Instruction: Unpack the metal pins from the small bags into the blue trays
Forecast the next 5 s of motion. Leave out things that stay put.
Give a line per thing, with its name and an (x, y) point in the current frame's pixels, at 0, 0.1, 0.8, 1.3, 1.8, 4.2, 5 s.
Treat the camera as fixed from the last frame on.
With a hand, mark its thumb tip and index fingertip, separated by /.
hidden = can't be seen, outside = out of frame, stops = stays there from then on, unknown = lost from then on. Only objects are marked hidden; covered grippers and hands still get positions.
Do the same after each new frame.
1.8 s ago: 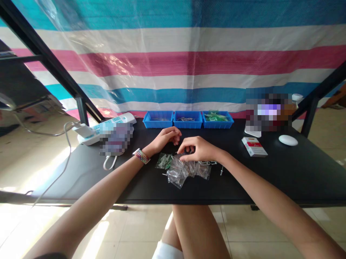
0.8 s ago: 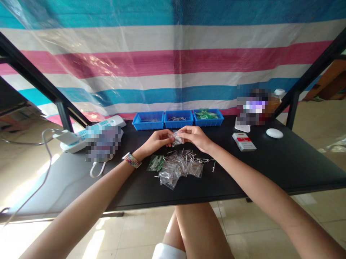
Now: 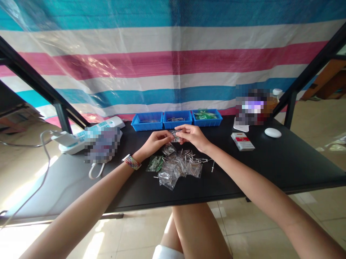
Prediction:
small clear bag of pins: (175, 136) (174, 134) (165, 126) hidden hidden hidden hidden
small clear bag of pins: (169, 150) (169, 150) (169, 150) (168, 147) (172, 135) hidden hidden
left hand: (175, 138)/(173, 141) (174, 136)/(172, 140) (164, 127)/(164, 127) (155, 122)/(153, 115) (175, 137)/(172, 137) (155, 147)/(157, 141) unknown
right hand: (176, 135)/(176, 132) (177, 135)/(179, 133) (176, 140)/(173, 140) (173, 148)/(169, 141) (175, 136)/(176, 132) unknown

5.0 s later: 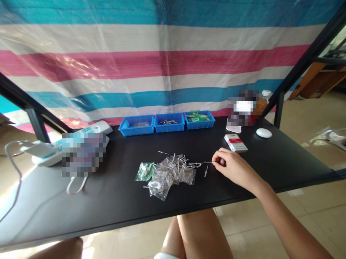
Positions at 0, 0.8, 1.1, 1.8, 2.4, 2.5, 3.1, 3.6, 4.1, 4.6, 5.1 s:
metal pin: (210, 163) (179, 139) (174, 133) (167, 140) hidden hidden hidden hidden hidden hidden hidden
metal pin: (164, 153) (164, 153) (164, 153) (164, 153) (164, 153) (164, 153) (167, 145) (166, 143) (168, 144) stops
right hand: (216, 163)/(216, 166) (182, 140)/(184, 140) (176, 135)/(180, 134) (168, 140)/(172, 139) (174, 129)/(176, 125) (178, 126)/(179, 121) (173, 141)/(173, 140) (167, 145)/(169, 146) (167, 144)/(169, 146) (168, 142)/(172, 140) (170, 141)/(173, 141)

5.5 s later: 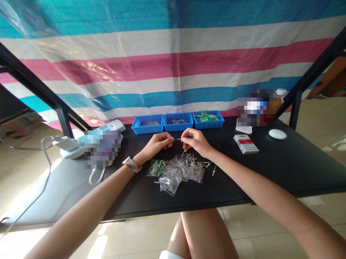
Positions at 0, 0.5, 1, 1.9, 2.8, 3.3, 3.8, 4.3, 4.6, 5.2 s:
small green bag: (156, 168) (156, 168) (156, 169) (176, 132) (201, 115) (203, 117) hidden hidden hidden hidden
metal pin: hidden hidden hidden hidden hidden hidden (184, 153) (181, 143) (179, 140) (179, 141)
left hand: (175, 138)/(172, 144) (167, 132)/(168, 135) (167, 132)/(167, 135) (175, 138)/(169, 146) (173, 136)/(173, 139) (176, 144)/(177, 145) (179, 151)/(180, 154) (178, 143)/(178, 149) (177, 142)/(175, 145) (177, 142)/(173, 143)
right hand: (179, 140)/(183, 139) (183, 129)/(183, 130) (159, 171)/(155, 165) (174, 136)/(175, 135) (202, 116)/(200, 117) (209, 120)/(206, 119) (188, 153)/(184, 154) (185, 143)/(186, 141) (183, 140)/(185, 138) (182, 141)/(185, 140)

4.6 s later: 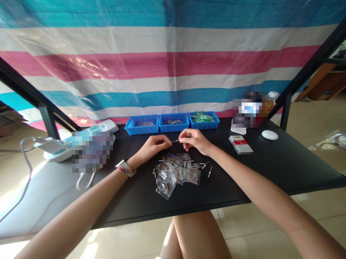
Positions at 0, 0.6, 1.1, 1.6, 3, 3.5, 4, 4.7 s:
small clear bag of pins: hidden hidden hidden hidden (171, 144) (149, 125) hidden hidden
metal pin: hidden hidden hidden hidden hidden (184, 156) (185, 147) (174, 142)
left hand: (173, 143)/(171, 147) (173, 143)/(169, 145) (168, 139)/(167, 141) (169, 141)/(168, 143) (170, 140)/(169, 146) (149, 123)/(147, 121) (152, 129)/(153, 120) (171, 143)/(168, 148)
right hand: (179, 141)/(181, 140) (178, 143)/(181, 141) (182, 128)/(182, 124) (184, 156)/(184, 156) (178, 144)/(174, 144) (188, 154)/(186, 153) (189, 146)/(190, 144) (177, 143)/(180, 142)

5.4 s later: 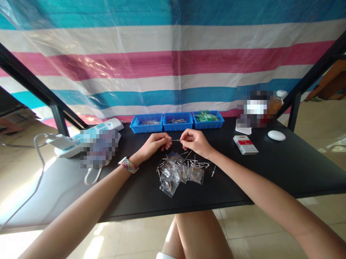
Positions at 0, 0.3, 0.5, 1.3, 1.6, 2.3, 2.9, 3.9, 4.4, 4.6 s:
metal pin: (176, 140) (177, 141) (177, 132) (177, 138) (177, 138) (176, 138) (177, 138) hidden hidden hidden
right hand: (179, 143)/(183, 141) (179, 142)/(184, 141) (180, 133)/(184, 132) (182, 140)/(178, 136) (183, 138)/(182, 140) (180, 141)/(182, 139) (179, 139)/(183, 138) (185, 126)/(183, 125) (189, 152)/(187, 152) (189, 148)/(188, 148)

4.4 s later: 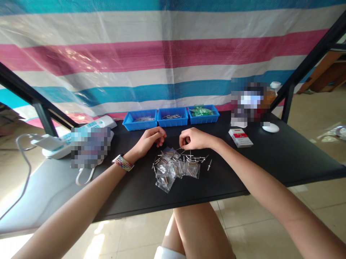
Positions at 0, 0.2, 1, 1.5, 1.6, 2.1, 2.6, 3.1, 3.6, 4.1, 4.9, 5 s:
metal pin: (179, 149) (178, 142) (171, 136) (171, 134) (170, 134) (171, 136) hidden hidden hidden hidden hidden hidden
small clear bag of pins: (170, 153) (170, 153) (170, 153) (170, 153) (170, 153) (170, 153) (170, 153) (168, 152) (168, 144) (169, 136) (160, 124) (149, 118)
left hand: (165, 134)/(164, 137) (165, 134)/(165, 137) (169, 136)/(166, 141) (168, 133)/(165, 139) (168, 134)/(166, 140) (168, 136)/(164, 138) (165, 134)/(164, 138) (166, 135)/(164, 138) (166, 134)/(166, 137) (170, 137)/(164, 140) (160, 126)/(160, 125) (151, 120)/(150, 117)
right hand: (184, 148)/(182, 148) (184, 144)/(183, 143) (173, 136)/(177, 135) (174, 135)/(177, 133) (174, 135)/(178, 133) (173, 137)/(176, 136) (176, 123)/(179, 120) (169, 154)/(169, 149) (170, 148)/(168, 139) (171, 138)/(174, 137) (177, 136)/(172, 137) (178, 136)/(173, 139)

